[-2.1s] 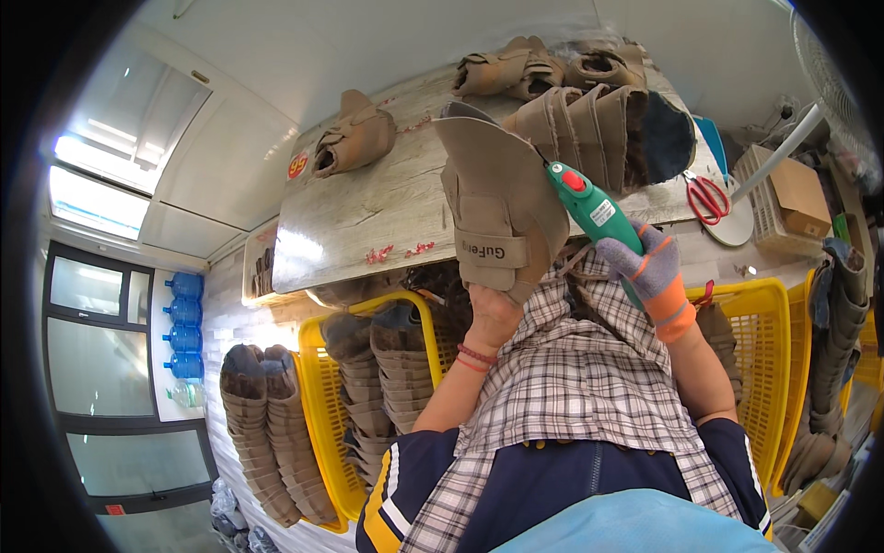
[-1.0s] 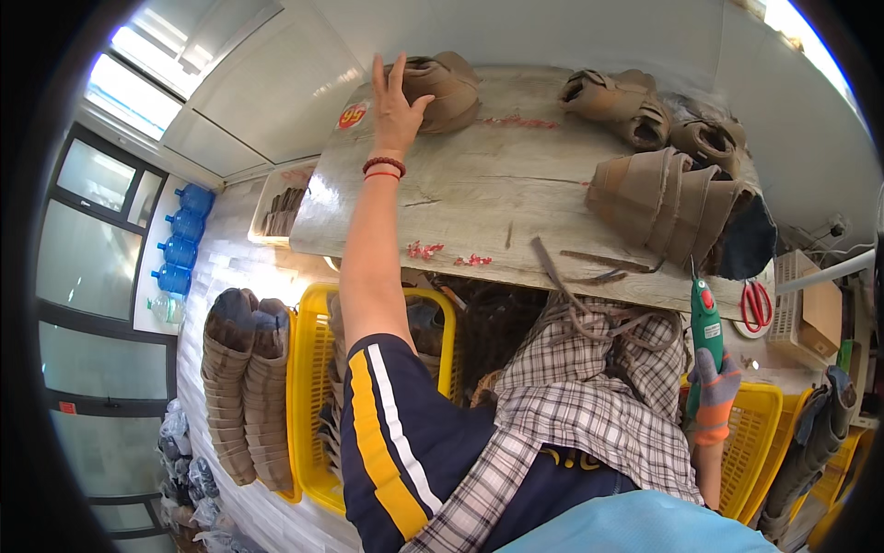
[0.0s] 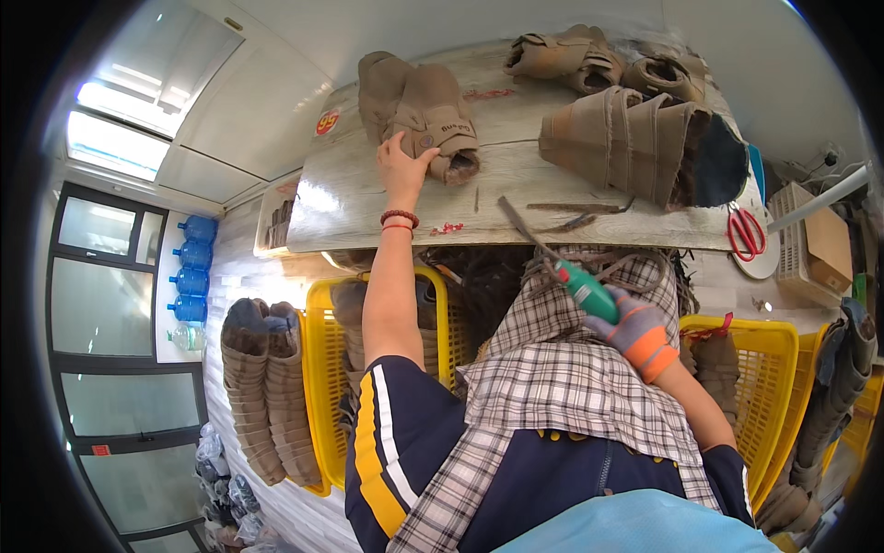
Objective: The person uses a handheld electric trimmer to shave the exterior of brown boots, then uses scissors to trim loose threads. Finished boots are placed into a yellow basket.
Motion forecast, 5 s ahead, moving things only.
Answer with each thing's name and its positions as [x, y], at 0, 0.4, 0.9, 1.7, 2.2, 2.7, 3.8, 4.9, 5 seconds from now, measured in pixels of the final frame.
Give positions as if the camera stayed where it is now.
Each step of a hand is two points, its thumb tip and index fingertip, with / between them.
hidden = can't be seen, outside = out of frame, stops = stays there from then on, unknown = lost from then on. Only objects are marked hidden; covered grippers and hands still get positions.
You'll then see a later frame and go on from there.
green electric trimmer: [590, 293] [571, 320] stops
red-handled scissors: [740, 221] [740, 221] [734, 220] [631, 259] [598, 252] [606, 250] [601, 244] [758, 215] [755, 213]
brown boot upper: [439, 124] [456, 141] [497, 174] [540, 230] [531, 248] [534, 247] [532, 246] [430, 174] [429, 173]
left hand: [435, 150]/[400, 134] [443, 183]/[413, 161] [433, 177]/[431, 165] [499, 195]/[507, 189] [511, 202]/[512, 204] [512, 198]/[513, 200] [514, 196]/[515, 196] [399, 182]/[402, 171] [397, 178]/[400, 167]
right hand: [588, 324]/[608, 288] [609, 315]/[613, 295] [736, 228]/[745, 216] [648, 252]/[647, 293] [605, 245]/[633, 281] [608, 247]/[630, 278] [598, 242]/[628, 273] [753, 219]/[768, 224] [752, 217]/[768, 219]

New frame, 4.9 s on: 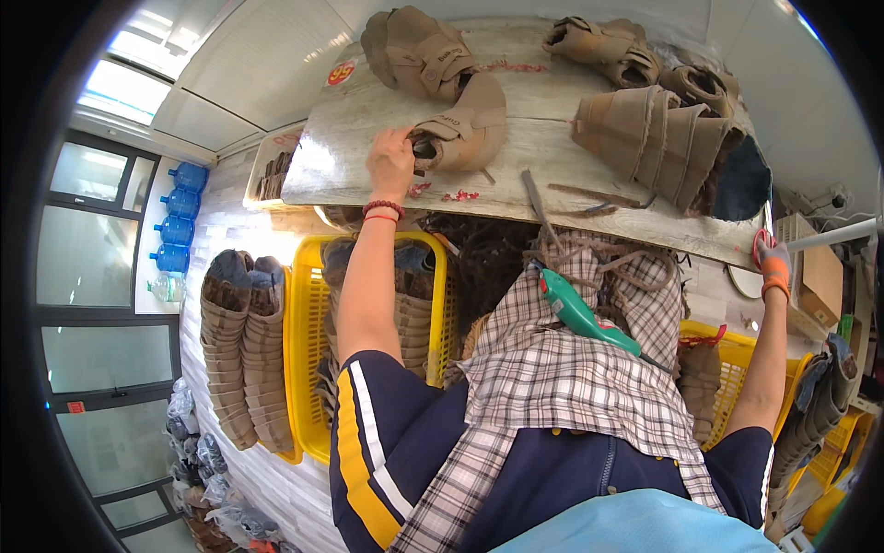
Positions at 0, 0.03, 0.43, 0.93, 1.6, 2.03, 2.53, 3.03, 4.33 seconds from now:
green electric trimmer: [577, 312] [577, 312] [577, 312] [570, 300] [685, 254] [697, 257] [682, 265] [671, 266] [667, 208]
brown boot upper: [464, 130] [462, 128] [487, 101] stops
brown boot upper: [608, 129] [608, 129] [608, 129] [626, 133] [482, 130] [548, 165] [571, 183] [575, 187] [562, 108]
left hand: [406, 141]/[411, 129] [404, 137]/[409, 126] [410, 111]/[391, 105] [607, 124]/[606, 121] [395, 128]/[418, 116] [455, 143]/[481, 134] [478, 153]/[503, 149] [463, 166]/[490, 146] [555, 213]/[563, 195]
right hand: [760, 237]/[773, 245] [759, 235]/[773, 241] [719, 261]/[730, 253] [572, 327]/[582, 300] [661, 279]/[695, 246] [677, 275]/[709, 247] [663, 288]/[691, 252] [647, 290]/[674, 250] [644, 239]/[664, 210]

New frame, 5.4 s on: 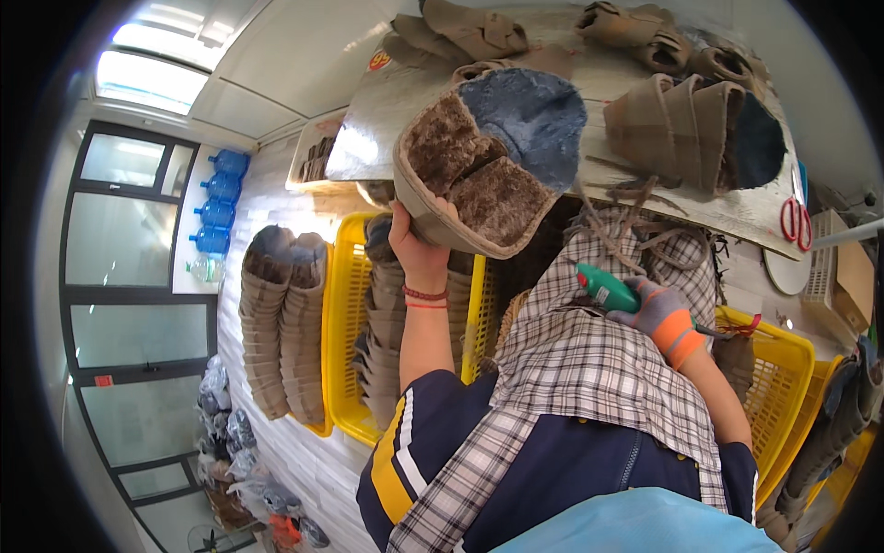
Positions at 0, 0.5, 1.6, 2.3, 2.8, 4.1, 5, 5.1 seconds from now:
green electric trimmer: [612, 290] [607, 303] [628, 297] [733, 258] [736, 234] [693, 230] [681, 194] [684, 189]
brown boot upper: [481, 163] [459, 176] [438, 98] stops
brown boot upper: [635, 124] [635, 124] [635, 124] [629, 108] [525, 74] [585, 137] [573, 106] [572, 104]
left hand: [387, 198]/[417, 208] [368, 196]/[396, 202] [451, 112]/[446, 104] [611, 123]/[601, 116] [457, 77]/[463, 66] [505, 135]/[531, 116] [599, 198]/[597, 169] [603, 201]/[602, 174]
right hand: [613, 316]/[630, 284] [617, 327]/[630, 294] [633, 324]/[651, 294] [721, 288]/[742, 272] [726, 261]/[743, 242] [686, 268]/[718, 232] [674, 233]/[694, 205] [676, 227]/[695, 204]

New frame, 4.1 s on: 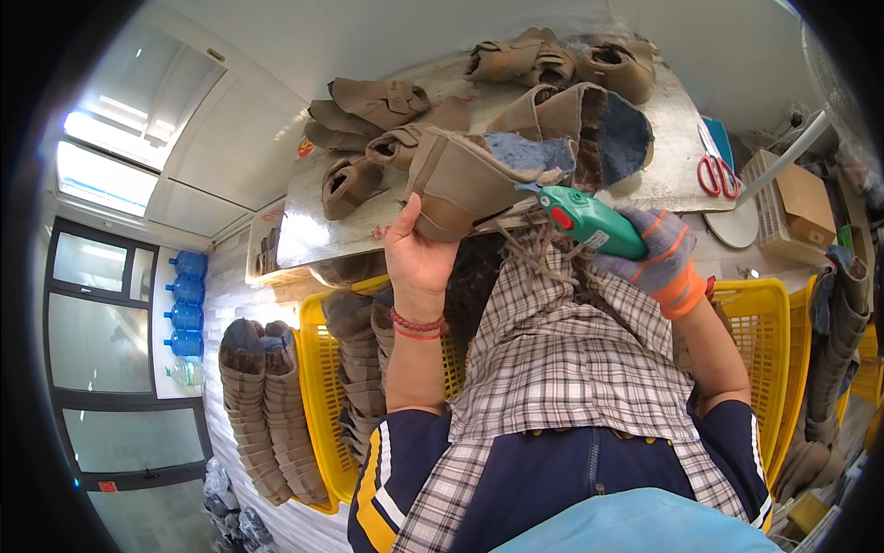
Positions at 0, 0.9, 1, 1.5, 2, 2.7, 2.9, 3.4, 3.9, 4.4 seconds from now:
green electric trimmer: [594, 224] [572, 196] [574, 190] [601, 158] [585, 287] [556, 319] [557, 317] [596, 287] [637, 224] [590, 197]
brown boot upper: [470, 177] [449, 153] [451, 151] [518, 183] [423, 208] [409, 127] [387, 87] [411, 89] stops
brown boot upper: [522, 116] [522, 116] [522, 116] [522, 116] [522, 116] [522, 116] [522, 116] [518, 138] [413, 129] [389, 176]
left hand: [406, 196]/[427, 172] [501, 226]/[493, 201] [509, 227]/[501, 204] [520, 260]/[510, 227] [334, 234]/[363, 227] [414, 170]/[387, 164] [400, 106]/[383, 96] [511, 131]/[511, 136] [398, 144]/[395, 133] [337, 189]/[351, 174]
right hand: [599, 261]/[618, 216] [573, 233]/[591, 201] [574, 227]/[592, 200] [605, 191]/[613, 190] [590, 311]/[606, 288] [563, 343]/[584, 313] [563, 343]/[585, 312] [599, 315]/[617, 292] [634, 251]/[647, 236] [594, 230]/[619, 186]

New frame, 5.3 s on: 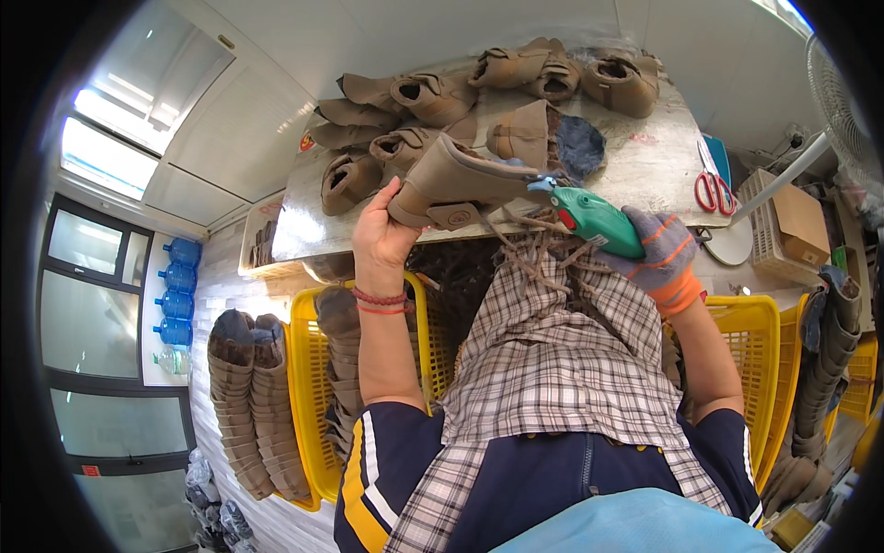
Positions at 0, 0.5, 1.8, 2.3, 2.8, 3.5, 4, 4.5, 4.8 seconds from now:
green electric trimmer: [598, 223] [581, 221] [602, 170] [662, 164] [674, 228] [539, 330] [548, 326] stops
red-handled scissors: [711, 181] [711, 181] [711, 181] [711, 181] [711, 181] [711, 181] [716, 183] [706, 192] [674, 214]
brown boot upper: [459, 184] [455, 169] [481, 137] [420, 119] [397, 92] [501, 149] [582, 264] [560, 269] [566, 263]
left hand: [391, 179]/[414, 169] [396, 186]/[411, 161] [494, 238]/[517, 213] [426, 196]/[431, 172] [371, 126]/[379, 115] [452, 196]/[473, 176] [526, 282]/[547, 270] [522, 282]/[530, 277] [530, 269]/[536, 265]
right hand: [603, 256]/[631, 212] [584, 255]/[612, 209] [595, 207]/[602, 203] [668, 195]/[660, 209] [686, 256]/[679, 273] [548, 350]/[555, 328] [720, 194]/[729, 183] [702, 206]/[719, 194] [696, 225]/[691, 169]

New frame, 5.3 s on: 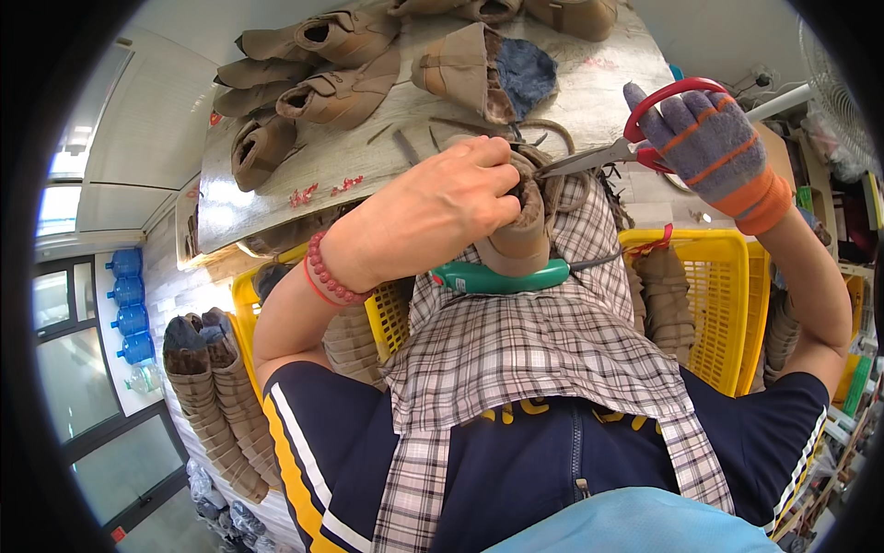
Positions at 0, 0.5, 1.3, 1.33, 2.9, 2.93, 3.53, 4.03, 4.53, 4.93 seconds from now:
green electric trimmer: [500, 279] [500, 279] [500, 279] [500, 279] [500, 279] [500, 279] [485, 279] [611, 170] [620, 171] [622, 179]
red-handled scissors: [633, 147] [627, 150] [666, 130] [663, 127] [651, 114] stops
brown boot upper: [519, 214] [525, 215] [488, 122] [471, 94] [340, 5] stops
brown boot upper: [485, 71] [485, 71] [485, 71] [485, 71] [465, 84] [462, 82] [392, 112] [393, 120] [433, 125] [448, 126]
left hand: [482, 216]/[489, 213] [484, 216]/[493, 214] [382, 156]/[398, 138] [359, 135]/[373, 115] [454, 117]/[441, 132] [452, 111]/[435, 129] [298, 150]/[332, 129] [315, 137]/[334, 118] [351, 139]/[367, 121] [363, 139]/[387, 119]
right hand: [656, 143]/[646, 102] [647, 147]/[626, 97] [659, 136]/[673, 125] [655, 136]/[669, 124] [561, 210]/[563, 202] [553, 220]/[556, 210] [513, 287]/[496, 258] [596, 203]/[614, 178] [602, 197]/[638, 167] [600, 205]/[631, 171]

